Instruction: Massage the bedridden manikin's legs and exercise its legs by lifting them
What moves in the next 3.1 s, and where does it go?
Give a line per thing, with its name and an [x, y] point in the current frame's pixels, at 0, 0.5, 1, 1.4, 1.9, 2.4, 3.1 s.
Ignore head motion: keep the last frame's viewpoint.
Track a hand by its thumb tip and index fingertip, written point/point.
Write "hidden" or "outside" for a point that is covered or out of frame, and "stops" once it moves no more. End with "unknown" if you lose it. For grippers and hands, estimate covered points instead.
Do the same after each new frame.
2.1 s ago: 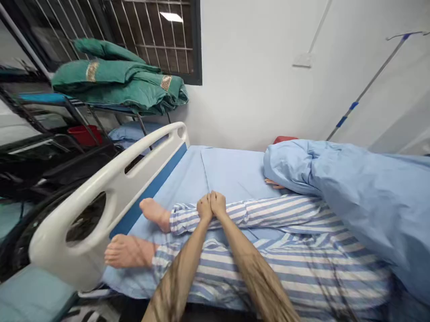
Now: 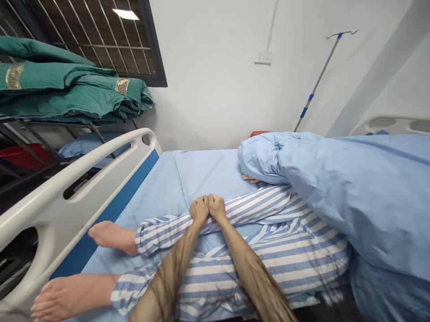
left hand: [206, 194]/[209, 201] [207, 184]/[212, 191] [212, 192]/[217, 199] [213, 193]/[218, 201] [225, 179]/[228, 187] [226, 190]/[229, 196] [227, 190]/[230, 198]
right hand: [211, 192]/[211, 203] [217, 187]/[218, 197] [219, 181]/[220, 192] [225, 187]/[228, 199] [232, 183]/[232, 193] [232, 182]/[233, 192] [242, 181]/[242, 191]

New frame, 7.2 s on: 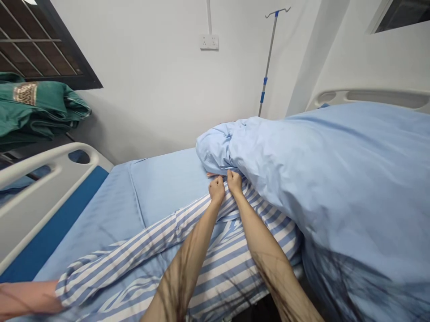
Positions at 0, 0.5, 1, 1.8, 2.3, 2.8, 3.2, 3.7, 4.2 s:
left hand: [221, 177]/[226, 186] [119, 211]/[111, 226] [105, 246]/[101, 260] [88, 244]/[98, 252] [79, 233]/[88, 241] unknown
right hand: [228, 171]/[225, 180] [228, 173]/[224, 182] [208, 182]/[208, 192] [93, 244]/[100, 259] [95, 240]/[106, 253] [93, 237]/[101, 252] [108, 230]/[125, 239] [125, 224]/[135, 235] [126, 215]/[138, 226]

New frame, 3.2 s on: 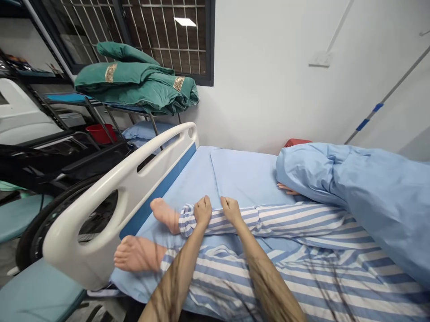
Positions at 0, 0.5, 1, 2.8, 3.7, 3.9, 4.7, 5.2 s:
left hand: [205, 197]/[210, 206] [221, 193]/[224, 205] [223, 197]/[225, 208] [240, 195]/[242, 206] unknown
right hand: [221, 193]/[226, 205] [228, 193]/[229, 206] [234, 188]/[237, 200] [257, 190]/[259, 204] [261, 190]/[261, 201] [266, 184]/[266, 198] [275, 191]/[277, 203] [276, 190]/[278, 202]

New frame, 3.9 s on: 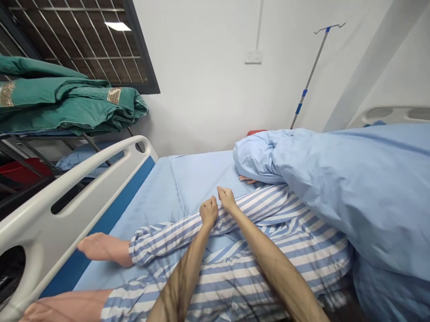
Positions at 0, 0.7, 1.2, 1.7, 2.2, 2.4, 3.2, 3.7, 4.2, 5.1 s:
right hand: [216, 184]/[220, 197] [229, 187]/[232, 198] [230, 186]/[233, 197] [229, 187]/[231, 197] [233, 172]/[237, 184] [238, 183]/[241, 193] [241, 181]/[243, 192] [243, 172]/[247, 183] [248, 178]/[251, 189] [249, 180]/[248, 190]

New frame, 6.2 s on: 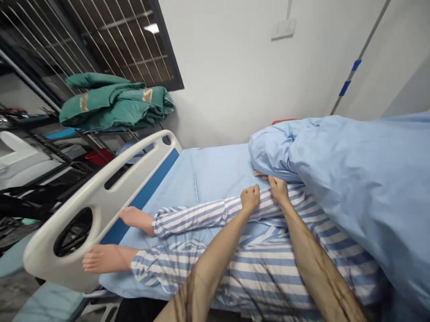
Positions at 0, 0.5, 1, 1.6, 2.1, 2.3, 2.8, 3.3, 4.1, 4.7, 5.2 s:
left hand: [256, 185]/[260, 197] [164, 175]/[161, 185] [176, 204]/[177, 212] [178, 205]/[182, 209] [165, 193]/[160, 204] [165, 186]/[161, 198] [184, 201]/[190, 208] [183, 201]/[188, 208] unknown
right hand: [269, 175]/[264, 182] [269, 177]/[263, 182] [257, 179]/[259, 189] [178, 201]/[182, 211] [183, 198]/[185, 209] [184, 197]/[187, 207] [182, 197]/[187, 208] [187, 182]/[194, 194] [206, 188]/[208, 200] [204, 186]/[208, 198] [221, 185]/[225, 196]

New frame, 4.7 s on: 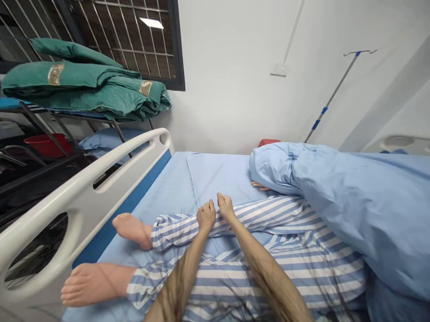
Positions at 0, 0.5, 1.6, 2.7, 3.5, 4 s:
left hand: [210, 201]/[214, 209] [211, 202]/[214, 212] [225, 198]/[228, 207] [231, 189]/[233, 198] [248, 197]/[251, 206] [248, 198]/[250, 207]
right hand: [217, 191]/[219, 204] [232, 193]/[235, 204] [234, 193]/[233, 204] [252, 190]/[254, 201] [254, 189]/[256, 199] unknown

